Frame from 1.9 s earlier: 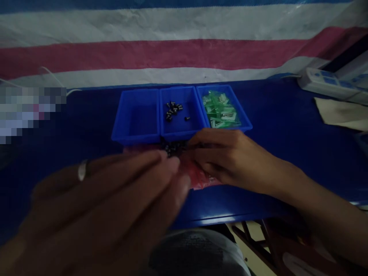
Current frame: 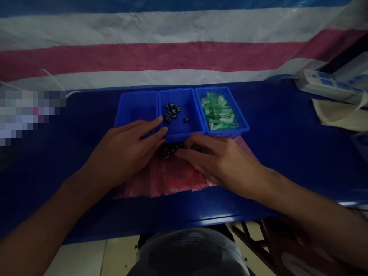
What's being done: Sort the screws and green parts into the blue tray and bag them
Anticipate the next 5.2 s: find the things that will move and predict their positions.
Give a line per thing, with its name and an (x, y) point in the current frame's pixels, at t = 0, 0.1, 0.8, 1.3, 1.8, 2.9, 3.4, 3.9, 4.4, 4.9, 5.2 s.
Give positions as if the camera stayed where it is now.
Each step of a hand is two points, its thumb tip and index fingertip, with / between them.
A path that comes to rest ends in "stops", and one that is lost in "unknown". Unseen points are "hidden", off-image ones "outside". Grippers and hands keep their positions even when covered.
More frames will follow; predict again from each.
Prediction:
right hand: (189, 156)/(180, 160) (187, 156)/(175, 158) (192, 154)/(179, 152) (186, 162)/(181, 162) (187, 159)/(180, 160) (191, 152)/(179, 152) (187, 157)/(182, 160) (187, 158)/(183, 159) (187, 157)/(182, 161) (183, 159)/(173, 153) (181, 161)/(179, 152)

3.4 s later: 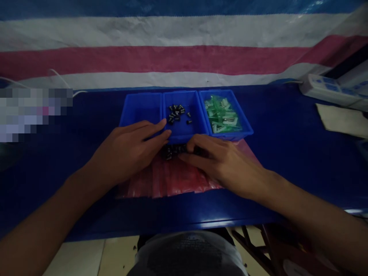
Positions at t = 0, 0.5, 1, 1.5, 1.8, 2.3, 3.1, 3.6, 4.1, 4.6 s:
small black screw: hidden hidden hidden (191, 153) (190, 156) (192, 112) hidden hidden hidden hidden
right hand: (190, 158)/(184, 161) (190, 159)/(185, 160) (190, 158)/(184, 161) (186, 159)/(178, 153) (185, 161)/(183, 152) unknown

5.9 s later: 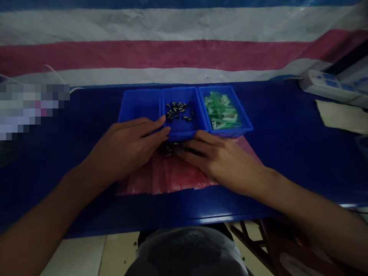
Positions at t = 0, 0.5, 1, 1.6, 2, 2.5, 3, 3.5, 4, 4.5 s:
right hand: (189, 155)/(178, 154) (186, 154)/(179, 153) (206, 121)/(196, 113) (193, 156)/(183, 154) (192, 143)/(181, 145) (203, 128)/(194, 100) (197, 154)/(188, 156) (187, 153)/(183, 145) (203, 132)/(189, 112) (172, 163)/(162, 159)

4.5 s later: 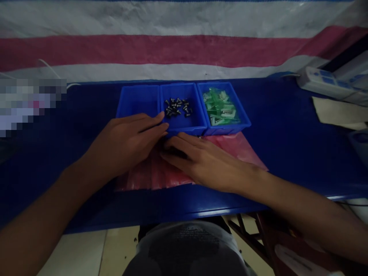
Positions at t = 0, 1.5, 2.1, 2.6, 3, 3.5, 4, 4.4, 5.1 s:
empty blue tray: (139, 106) (139, 106) (139, 106) (139, 106) (131, 104) (131, 104) (136, 105) stops
left hand: (160, 133)/(166, 129) (161, 131)/(166, 129) (160, 132)/(167, 129) (160, 131)/(165, 119) (148, 112)/(155, 112) (147, 111)/(156, 116) (163, 132)/(165, 113) (164, 134)/(170, 125) (165, 133)/(170, 128)
right hand: (171, 160)/(160, 155) (187, 147)/(176, 151) (181, 152)/(179, 147) (202, 121)/(191, 109) (159, 147)/(161, 151) (154, 144)/(156, 153) (179, 150)/(172, 147) (189, 146)/(184, 154) (196, 145)/(182, 139)

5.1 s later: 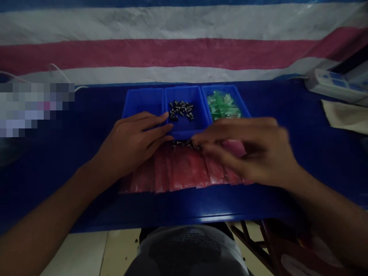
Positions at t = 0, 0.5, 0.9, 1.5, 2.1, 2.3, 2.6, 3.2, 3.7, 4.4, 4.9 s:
small black screw: hidden hidden hidden hidden hidden hidden hidden hidden hidden (188, 147) (193, 159)
right hand: (201, 148)/(187, 142) (199, 154)/(188, 154) (194, 155)/(185, 155) (189, 159)/(184, 159) (212, 120)/(205, 96) (197, 155)/(184, 155) (193, 156)/(183, 160) (209, 138)/(191, 128) (202, 151)/(192, 154) (197, 152)/(183, 155) (193, 160)/(190, 165)

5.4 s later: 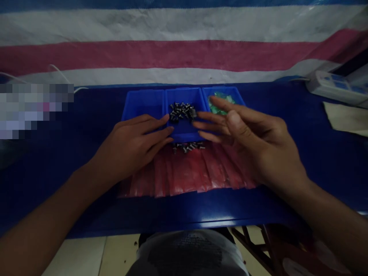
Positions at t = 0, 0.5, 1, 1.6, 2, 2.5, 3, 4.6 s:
right hand: (218, 118)/(207, 108) (193, 159)/(187, 161) (189, 157)/(182, 158) (209, 131)/(199, 100) (195, 160)/(189, 159) (194, 156)/(186, 155) (191, 162)/(188, 164) (214, 129)/(200, 112)

